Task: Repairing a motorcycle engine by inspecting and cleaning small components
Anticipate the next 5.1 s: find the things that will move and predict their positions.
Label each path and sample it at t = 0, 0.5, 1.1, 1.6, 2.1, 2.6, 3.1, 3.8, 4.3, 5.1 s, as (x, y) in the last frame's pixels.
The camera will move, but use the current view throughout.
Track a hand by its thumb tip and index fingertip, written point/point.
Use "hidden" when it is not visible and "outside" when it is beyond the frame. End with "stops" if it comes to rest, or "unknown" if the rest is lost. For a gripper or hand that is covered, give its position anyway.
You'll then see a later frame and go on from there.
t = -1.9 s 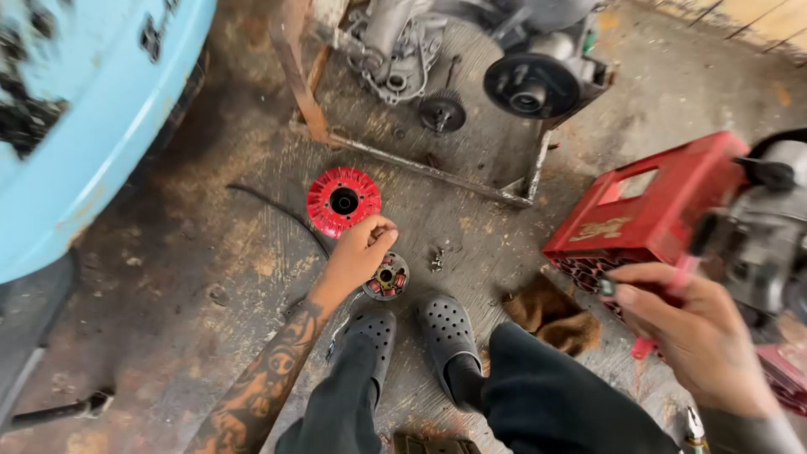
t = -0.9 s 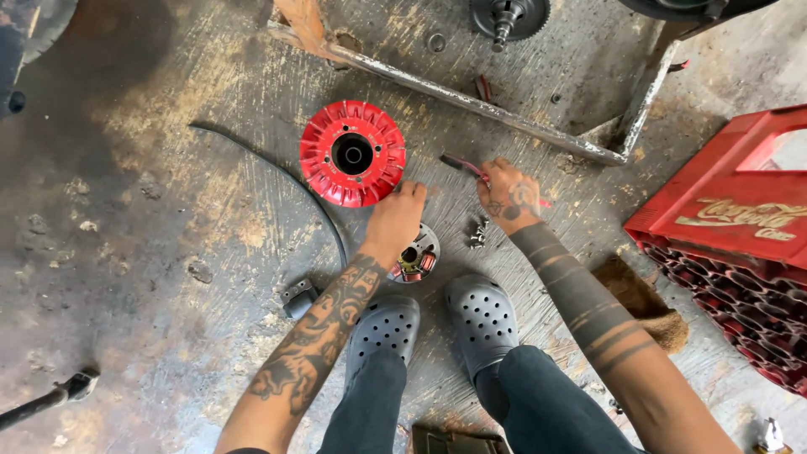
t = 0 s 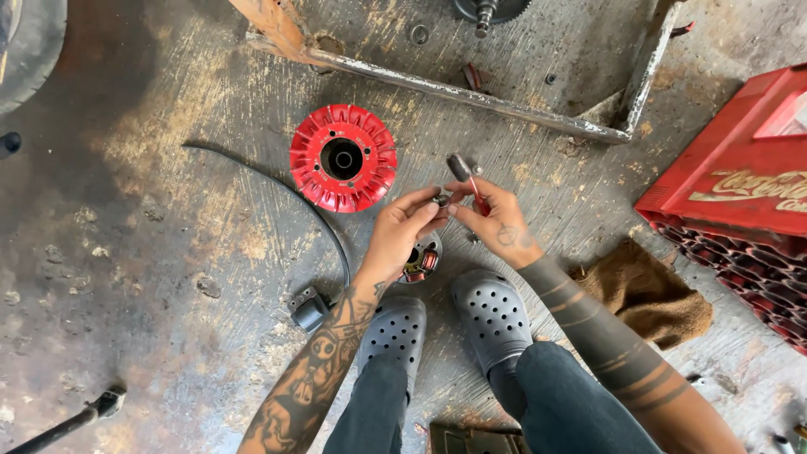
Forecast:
pink toothbrush: (477, 193) (466, 205) (467, 213) (472, 221) (470, 219) (463, 221) (469, 221) (484, 217) (486, 206) (497, 197)
silver cross-head screw: (441, 201) (444, 209) (443, 223) (444, 227) (444, 229) (441, 232) (446, 230) (450, 226) (431, 230) (439, 254)
left hand: (434, 209)/(435, 191) (433, 214)/(435, 204) (438, 220)/(441, 216) (439, 224)/(437, 214) (440, 226)/(440, 218) (437, 229)/(438, 228) (439, 226)/(442, 226) (442, 226)/(450, 232) (429, 234)/(433, 232) (440, 266)/(433, 245)
right hand: (447, 211)/(450, 189) (444, 220)/(448, 206) (449, 226)/(449, 210) (451, 230)/(451, 215) (449, 236)/(454, 224) (444, 241)/(447, 228) (448, 237)/(452, 224) (458, 234)/(463, 225) (467, 226)/(462, 210) (482, 211)/(480, 202)

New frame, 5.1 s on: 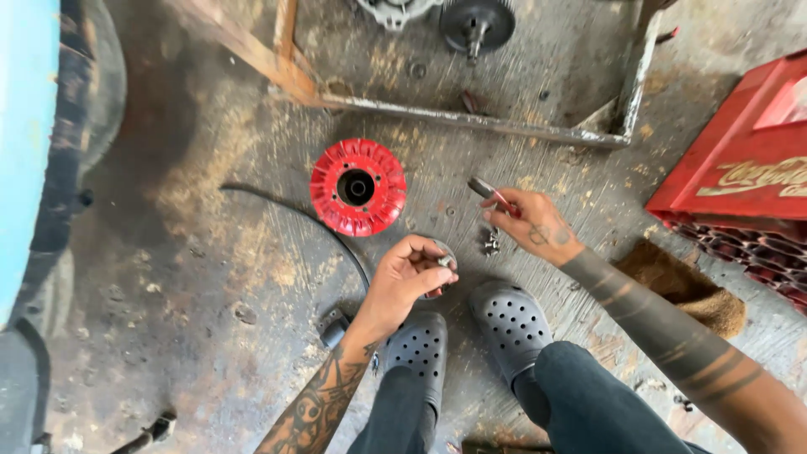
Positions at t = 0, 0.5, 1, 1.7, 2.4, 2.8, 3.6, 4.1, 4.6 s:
pink toothbrush: (503, 202) (665, 172) hidden hidden hidden hidden hidden hidden hidden
silver cross-head screw: (446, 262) outside hidden hidden hidden hidden hidden hidden hidden
left hand: (449, 274)/(441, 254) outside unknown
right hand: (489, 217)/(487, 208) (613, 188)/(586, 175) unknown

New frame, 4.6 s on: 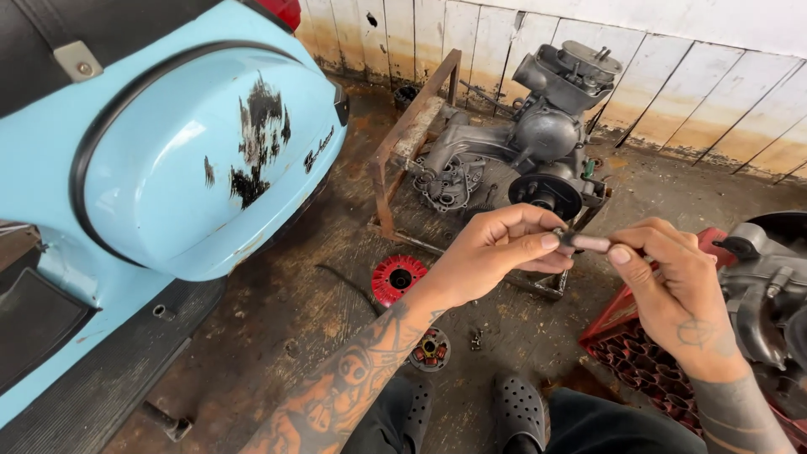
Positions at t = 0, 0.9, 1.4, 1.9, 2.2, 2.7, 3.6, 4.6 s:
pink toothbrush: (613, 248) (608, 242) (604, 242) (595, 243) (587, 240) (598, 235) (611, 234) (599, 253)
silver cross-head screw: (562, 237) (558, 227) (561, 224) (553, 228) (548, 229) (546, 235) (546, 238) (542, 244)
left hand: (549, 245)/(563, 232) (545, 235)/(556, 216) (545, 247)/(559, 211) (548, 244)/(560, 209) (547, 244)/(552, 211) (547, 251)/(546, 225) (543, 258)/(548, 234) (538, 257)/(540, 239)
right hand: (610, 252)/(605, 249) (611, 246)/(597, 238) (608, 250)/(597, 244) (587, 247)/(580, 241) (588, 240)/(574, 241) (603, 234)/(588, 236) (613, 238)/(602, 233) (592, 257)/(583, 247)

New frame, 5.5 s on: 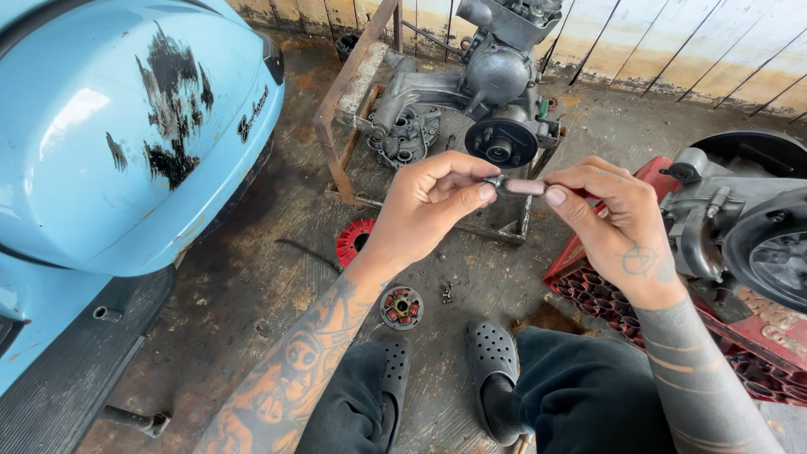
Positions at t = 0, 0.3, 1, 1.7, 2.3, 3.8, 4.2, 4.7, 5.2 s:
pink toothbrush: (555, 190) (556, 191) (561, 191) (564, 191) (566, 189) (582, 194) (588, 192) (583, 195) (577, 198)
left hand: (487, 197)/(494, 176) (487, 192)/(497, 179) (487, 192)/(498, 190) (484, 188)/(494, 194) stops

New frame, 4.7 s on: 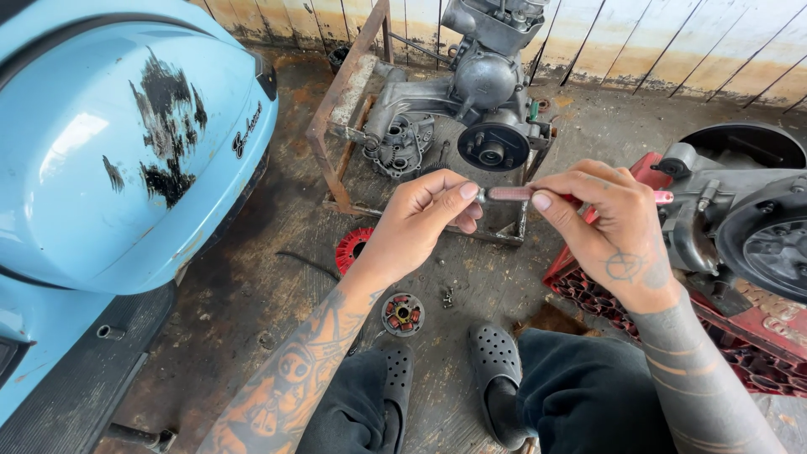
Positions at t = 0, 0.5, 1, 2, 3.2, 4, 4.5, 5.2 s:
pink toothbrush: (565, 195) (559, 198) (567, 193) (568, 196) (564, 197) (576, 194) (574, 196) (583, 186)
silver cross-head screw: (480, 195) (479, 192) (479, 194) (481, 195) (476, 196) (474, 191) (476, 192) (482, 215)
left hand: (470, 193)/(481, 202) (466, 188)/(480, 201) (466, 190)/(478, 201) (469, 193)/(480, 203) (465, 188)/(476, 206) (461, 185)/(470, 206) (464, 187)/(477, 201) (468, 205)/(481, 221)
right hand: (537, 203)/(531, 191) (531, 205)/(527, 190) (537, 199)/(533, 179) (542, 197)/(534, 184) (530, 209)/(527, 192) (536, 202)/(533, 185) (536, 202)/(533, 185) (555, 184)/(548, 173)

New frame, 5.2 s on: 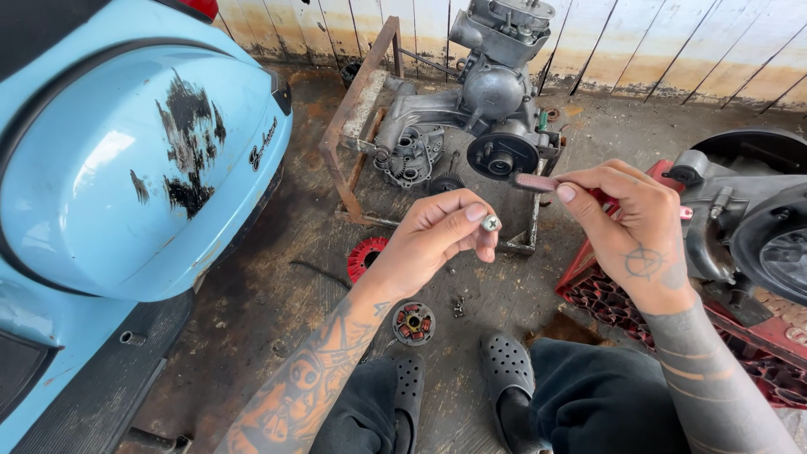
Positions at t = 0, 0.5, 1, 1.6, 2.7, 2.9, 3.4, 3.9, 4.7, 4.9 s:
pink toothbrush: (593, 194) (597, 201) (591, 207) (577, 220) (577, 212) (579, 208) (582, 205) (573, 211) (592, 204) (595, 198)
silver cross-head screw: (492, 223) (495, 235) (490, 235) (488, 237) (496, 212) (496, 206) (490, 211) (488, 215) (492, 209) (490, 208)
left hand: (477, 213)/(491, 229) (485, 219)/(497, 243) (483, 218)/(495, 248) (482, 220)/(495, 242) (480, 213)/(495, 199) (485, 217)/(498, 193) (491, 225)/(495, 201) (493, 231)/(489, 209) (497, 231)/(484, 188) (494, 229)/(481, 193)
right hand: (565, 192)/(558, 182) (571, 188)/(561, 188) (563, 200)/(551, 197) (555, 231)/(538, 220) (548, 223)/(544, 206) (544, 218)/(544, 200) (541, 213)/(539, 195) (540, 227)/(538, 208) (549, 213)/(550, 194) (551, 207)/(552, 192)

